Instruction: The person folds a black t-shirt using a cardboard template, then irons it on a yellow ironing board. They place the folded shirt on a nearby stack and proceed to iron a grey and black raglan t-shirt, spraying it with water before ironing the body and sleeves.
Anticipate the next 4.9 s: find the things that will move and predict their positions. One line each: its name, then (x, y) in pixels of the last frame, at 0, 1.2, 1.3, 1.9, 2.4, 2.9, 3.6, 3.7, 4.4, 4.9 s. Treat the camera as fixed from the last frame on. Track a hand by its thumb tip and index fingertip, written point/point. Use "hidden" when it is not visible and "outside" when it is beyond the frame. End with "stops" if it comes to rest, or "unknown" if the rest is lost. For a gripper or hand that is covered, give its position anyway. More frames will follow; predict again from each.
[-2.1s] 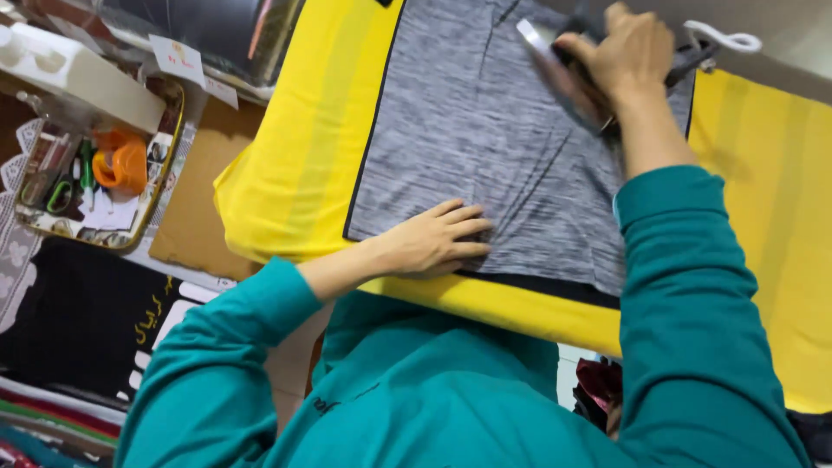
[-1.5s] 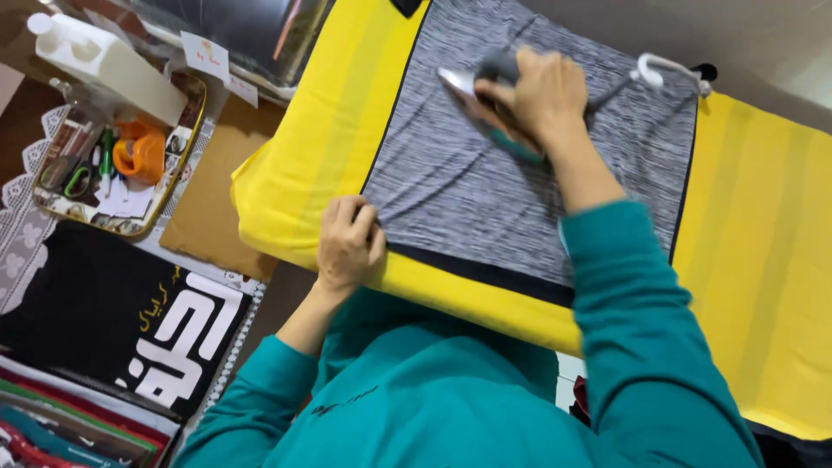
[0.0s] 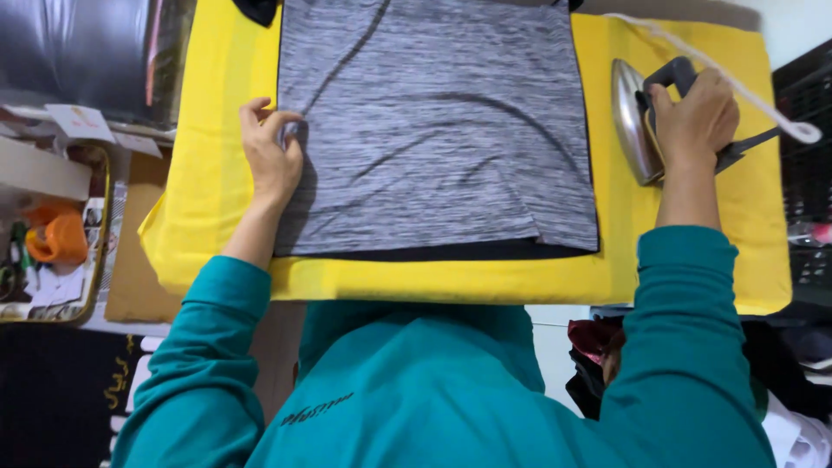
grey electric iron: (657, 120) (659, 149) (659, 149) (529, 208) (552, 133) (433, 122) (335, 118) (337, 126) (351, 131) (390, 233)
grey and black raglan t-shirt: (435, 137) (430, 182) (430, 182) (435, 176) (442, 177) (443, 186) (425, 182) (425, 182) (426, 185) (437, 166)
left hand: (285, 138)/(297, 118) (259, 288)/(258, 285) (256, 222)/(256, 216) (298, 91)/(299, 62) (287, 91)/(283, 56) (288, 99)/(284, 62) (270, 142)/(251, 126) (274, 185)/(261, 162) (281, 282)/(289, 272) (336, 141)/(332, 110)
right hand: (656, 100)/(691, 97) (652, 233)/(660, 231) (673, 170)/(696, 161) (499, 199)/(547, 187) (535, 120)/(587, 107) (408, 140)/(453, 109) (304, 109)/(347, 80) (315, 116)/(356, 91) (340, 121)/(388, 99) (384, 243)/(426, 218)

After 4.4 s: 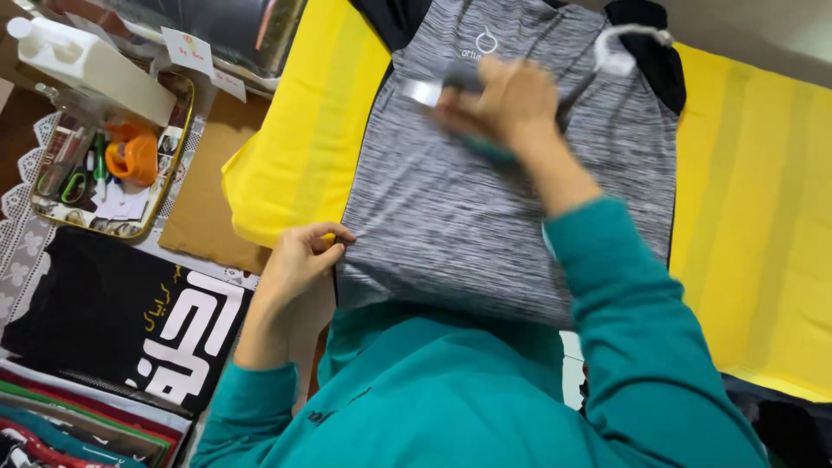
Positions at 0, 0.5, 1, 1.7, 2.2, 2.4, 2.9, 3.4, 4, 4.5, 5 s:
grey electric iron: (471, 112) (500, 230) (737, 154) outside outside outside outside outside (702, 191) outside (792, 8)
grey and black raglan t-shirt: (507, 182) (517, 164) (517, 164) (520, 161) (513, 202) (527, 189) (527, 189) (527, 189) (499, 216) (524, 215) (517, 209)
left hand: (342, 247)/(352, 238) (428, 116)/(431, 83) (427, 99)/(426, 59) (376, 159)/(388, 146) (331, 281)/(348, 278) (390, 201)/(382, 197) (399, 87)/(369, 40) (579, 225)/(621, 194) (613, 56)/(608, 35) (639, 39)/(648, 17) (525, 19)/outside
right hand: (440, 97)/(494, 84) (459, 233)/(508, 217) (695, 123)/(751, 138) (638, 206)/(677, 217) (632, 338)/(636, 315) (663, 266)/(700, 255) (775, 136)/(797, 132) outside (576, 199)/(631, 200) (700, 86)/(755, 108) (668, 20)/(739, 7)

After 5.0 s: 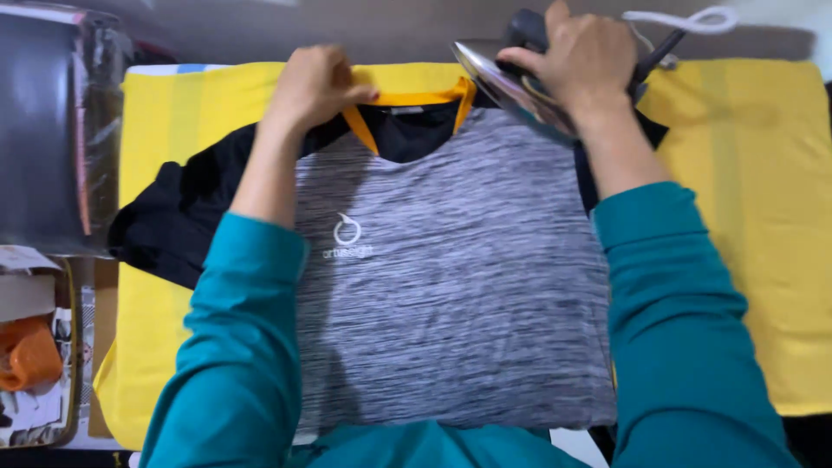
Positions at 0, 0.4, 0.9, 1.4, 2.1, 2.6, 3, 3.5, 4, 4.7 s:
grey electric iron: (536, 81) (531, 77) (380, 219) (309, 151) (240, 207) (232, 305) (300, 372) (301, 189) (399, 374) (635, 303)
grey and black raglan t-shirt: (435, 260) (445, 269) (428, 278) (414, 266) (374, 296) (380, 296) (380, 279) (361, 273) (390, 312) (390, 312)
left hand: (374, 90)/(342, 75) (354, 113)/(347, 106) (353, 98)/(350, 91) (262, 131)/(238, 121) (192, 166)/(203, 147) (200, 145)/(220, 133) (197, 141)/(211, 128) (208, 138)/(218, 125) (338, 182)/(321, 130) (309, 158)/(301, 124)
right hand: (503, 58)/(564, 29) (536, 70)/(601, 49) (390, 214)/(430, 201) (331, 108)/(374, 92) (256, 173)/(296, 142) (256, 290)/(301, 252) (301, 395)/(341, 360) (306, 181)/(340, 140) (386, 402)/(426, 368) (607, 269)/(670, 279)

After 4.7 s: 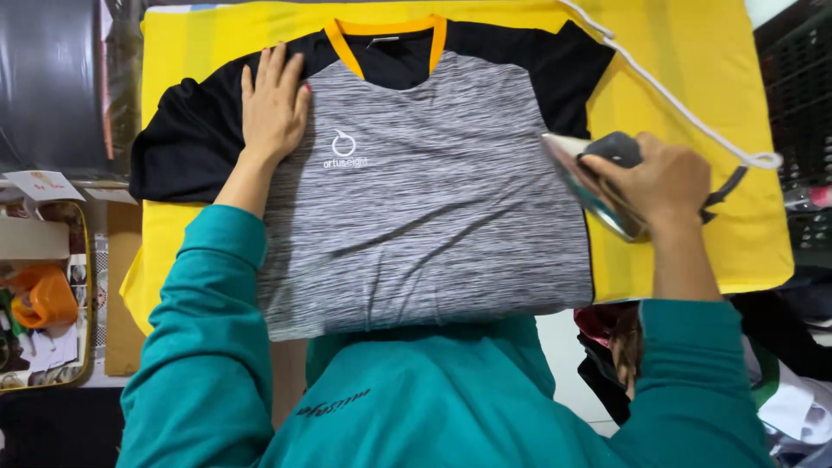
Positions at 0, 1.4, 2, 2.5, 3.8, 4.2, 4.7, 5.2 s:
grey electric iron: (611, 179) (679, 148) (679, 148) (679, 148) (510, 179) (498, 133) (542, 123) (585, 83)
grey and black raglan t-shirt: (416, 195) (416, 195) (407, 222) (400, 216) (403, 219) (409, 216) (409, 208) (401, 206)
left hand: (307, 89)/(297, 56) (287, 121)/(267, 100) (434, 132)/(425, 119) (405, 105)/(401, 96) (431, 100)/(420, 96) (429, 94)/(417, 89) (430, 92)/(415, 91) (416, 92)/(403, 90)
right hand: (585, 161)/(639, 165) (561, 134)/(570, 118) (599, 173)/(609, 163) (563, 113)/(570, 96) (493, 156)/(534, 156) (484, 104)/(525, 97) (527, 99)/(572, 91) (573, 53)/(610, 46)

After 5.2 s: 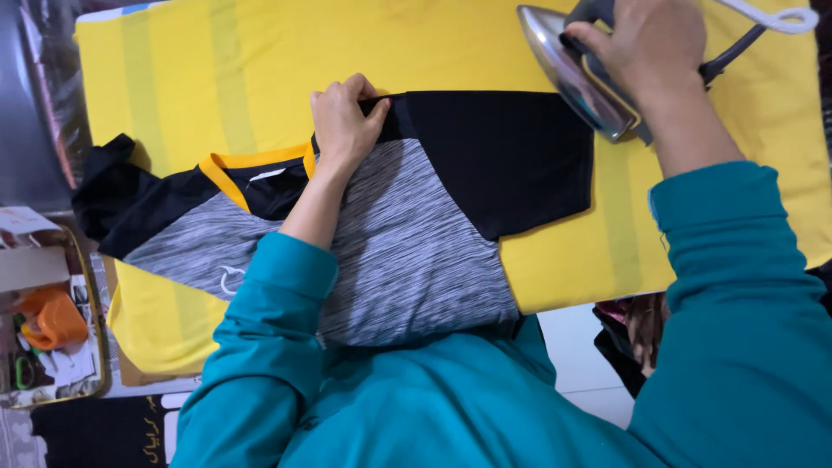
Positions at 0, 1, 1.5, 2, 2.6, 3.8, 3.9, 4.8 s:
grey electric iron: (591, 68) (651, 57) (651, 57) (625, 57) (539, 87) (252, 201) (243, 182) (339, 222)
grey and black raglan t-shirt: (383, 234) (381, 250) (497, 250) (476, 257) (453, 267) (402, 307) (400, 308) (410, 307)
left hand: (387, 102)/(372, 101) (268, 300)/(238, 299) (324, 337)/(312, 325) (250, 139)/(217, 134) (241, 188)/(239, 157) (226, 283)/(224, 279) (226, 282)/(225, 277) (225, 274)/(212, 277)
right hand: (573, 35)/(622, 20) (534, 110)/(539, 109) (773, 227)/(781, 232) (624, 43)/(681, 11) (502, 73)/(545, 41) (194, 234)/(217, 183) (191, 213)/(211, 161) (299, 275)/(317, 230)

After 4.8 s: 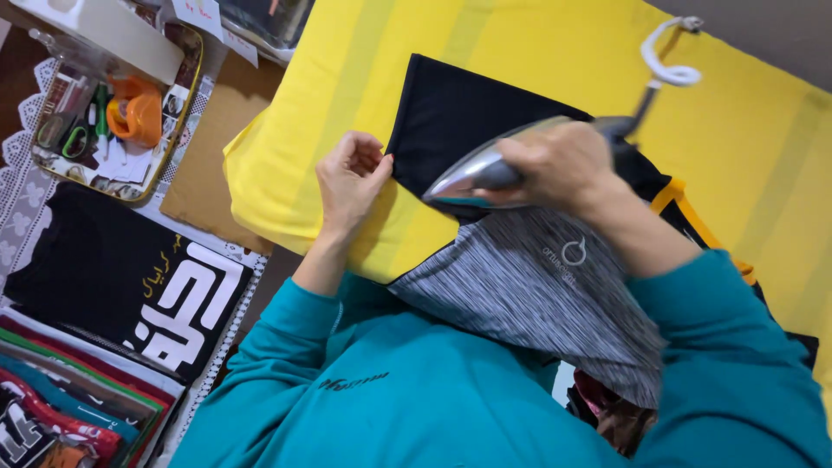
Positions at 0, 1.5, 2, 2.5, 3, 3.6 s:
grey electric iron: (507, 169) hidden (515, 205) (606, 103) (769, 136) outside
grey and black raglan t-shirt: (539, 273) (554, 253) (590, 269) stops
left hand: (390, 155)/(379, 151) (391, 145)/(383, 134) (458, 138)/(451, 81) (468, 159)/(471, 103) (467, 153)/(469, 97) (578, 115)/(590, 83)

